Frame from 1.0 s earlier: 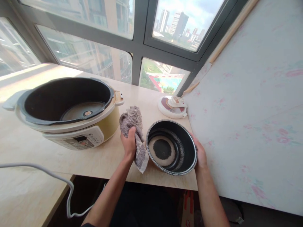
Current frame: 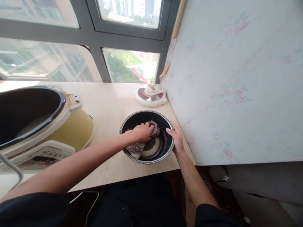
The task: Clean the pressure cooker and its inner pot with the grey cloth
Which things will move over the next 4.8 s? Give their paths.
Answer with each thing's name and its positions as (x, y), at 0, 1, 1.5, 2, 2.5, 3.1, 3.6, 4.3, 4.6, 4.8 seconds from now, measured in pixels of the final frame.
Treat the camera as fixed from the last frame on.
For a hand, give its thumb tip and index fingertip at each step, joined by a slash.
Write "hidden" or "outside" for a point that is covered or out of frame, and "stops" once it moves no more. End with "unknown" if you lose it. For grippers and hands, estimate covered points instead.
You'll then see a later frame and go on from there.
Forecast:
gold inner pot with black lining: (148, 137) (148, 136) (147, 134) (146, 134) (147, 130) (148, 133) stops
grey patterned cloth: (142, 140) (136, 131) (151, 147) (159, 132) (160, 140) (138, 145) (144, 148) (157, 131) (152, 123) (150, 119)
left hand: (151, 138)/(153, 129) (135, 142)/(138, 141) (147, 145)/(147, 146) (165, 130)/(165, 130) (147, 146)/(153, 146) (127, 136)/(134, 141) (135, 153)/(138, 150) (157, 129)/(157, 128) unknown

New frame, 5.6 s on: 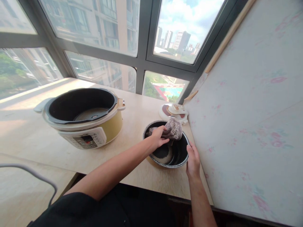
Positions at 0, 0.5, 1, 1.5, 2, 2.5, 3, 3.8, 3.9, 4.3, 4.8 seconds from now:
gold inner pot with black lining: (167, 146) (166, 146) (166, 146) (166, 142) (166, 144) (165, 143) (165, 143) (164, 142) (165, 142) (163, 142) (165, 140)
grey patterned cloth: (170, 131) (168, 130) (163, 133) (158, 145) (153, 139) (170, 141) (163, 146) (161, 149) (159, 146) (162, 145) (217, 171)
left hand: (167, 129)/(165, 128) (152, 132)/(148, 119) (150, 127)/(150, 123) (143, 126)/(150, 124) (145, 126)/(150, 124) (149, 130)/(151, 126) (150, 130)/(151, 126) (148, 132)/(151, 130) (146, 130)/(150, 132) (144, 128)/(147, 130) (170, 163)/(168, 165)
right hand: (187, 145)/(186, 140) (172, 141)/(174, 132) (152, 132)/(157, 130) (147, 136)/(145, 132) (147, 125)/(142, 120) (173, 124)/(169, 119) (167, 157)/(164, 135) (158, 148)/(150, 137) (159, 145)/(152, 132) (167, 146)/(160, 131) (217, 171)/(231, 164)

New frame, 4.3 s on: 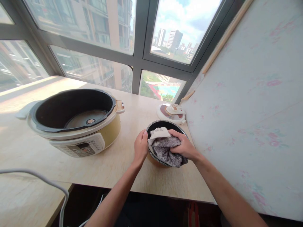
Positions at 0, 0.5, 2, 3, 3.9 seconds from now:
gold inner pot with black lining: (166, 145) (167, 142) (164, 149) (154, 151) (158, 151)
grey patterned cloth: (166, 148) (220, 171) hidden (181, 155) (192, 156)
left hand: (146, 131)/(148, 132) (173, 166)/(171, 168) (145, 142)/(151, 140) (140, 128)/(131, 142) (131, 125)/(141, 136)
right hand: (171, 149)/(162, 134) (221, 171)/(232, 163) unknown

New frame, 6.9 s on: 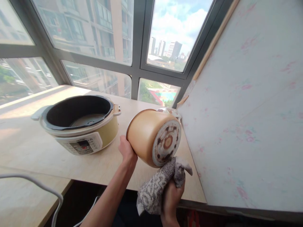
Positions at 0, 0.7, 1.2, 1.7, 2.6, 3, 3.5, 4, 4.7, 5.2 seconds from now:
gold inner pot with black lining: (153, 137) (149, 139) (125, 121) (11, 71) (54, 89) (67, 97) (76, 106) (82, 112) (81, 113) (84, 115)
grey patterned cloth: (160, 185) (172, 158) (168, 155) (165, 152) stops
gold and white pressure cooker body: (80, 124) (80, 124) (80, 124) (80, 124) (80, 124) (80, 124) (80, 124) (80, 124) (80, 124) (92, 130)
left hand: (126, 136)/(128, 138) (116, 130)/(113, 143) (9, 75)/(32, 125) unknown
right hand: (171, 173)/(176, 164) (177, 145)/(176, 141) unknown

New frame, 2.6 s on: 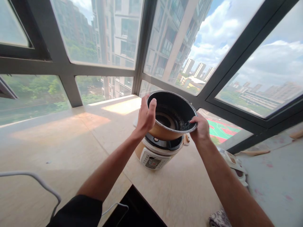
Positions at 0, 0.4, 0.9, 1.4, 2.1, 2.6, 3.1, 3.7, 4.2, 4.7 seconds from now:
gold inner pot with black lining: (170, 117) (168, 121) (166, 127) (162, 130) (162, 131) (161, 132) (190, 149) (208, 160) (203, 160) (203, 160)
gold and white pressure cooker body: (158, 150) (158, 150) (158, 150) (158, 150) (158, 150) (160, 144) (190, 161) (209, 171) (202, 171) (201, 171)
white and maroon cooker lid: (234, 167) (234, 167) (234, 167) (234, 167) (234, 167) (234, 167) (234, 167) (234, 167) (234, 167) (226, 158)
left hand: (153, 100)/(153, 95) (152, 110)/(147, 101) (151, 119)/(148, 107) (147, 129)/(147, 116) (143, 122)/(140, 118) unknown
right hand: (190, 121)/(190, 116) (186, 126)/(187, 122) (183, 132)/(184, 128) (180, 136)/(179, 130) (185, 134)/(189, 126) (187, 139)/(187, 144) (220, 162)/(220, 165) (244, 177)/(243, 180) (254, 167)/(250, 164) (224, 152)/(229, 153)

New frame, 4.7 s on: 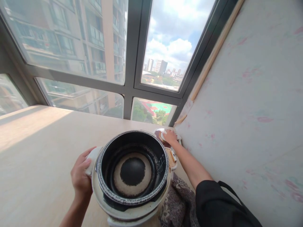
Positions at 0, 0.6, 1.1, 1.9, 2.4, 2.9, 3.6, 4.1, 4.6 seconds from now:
gold and white pressure cooker body: (133, 183) (133, 186) (130, 194) (126, 206) (131, 204) stops
white and maroon cooker lid: (167, 137) (173, 123) (157, 144) (131, 166) (134, 162) (134, 164) (135, 165) (134, 168) (134, 168)
right hand: (163, 133)/(167, 131) (174, 114)/(178, 114) (156, 123)/(161, 120) (124, 145)/(132, 136) (128, 144)/(136, 136) (126, 145)/(137, 137) (131, 147)/(136, 138) (126, 144)/(135, 138) (124, 146)/(134, 141)

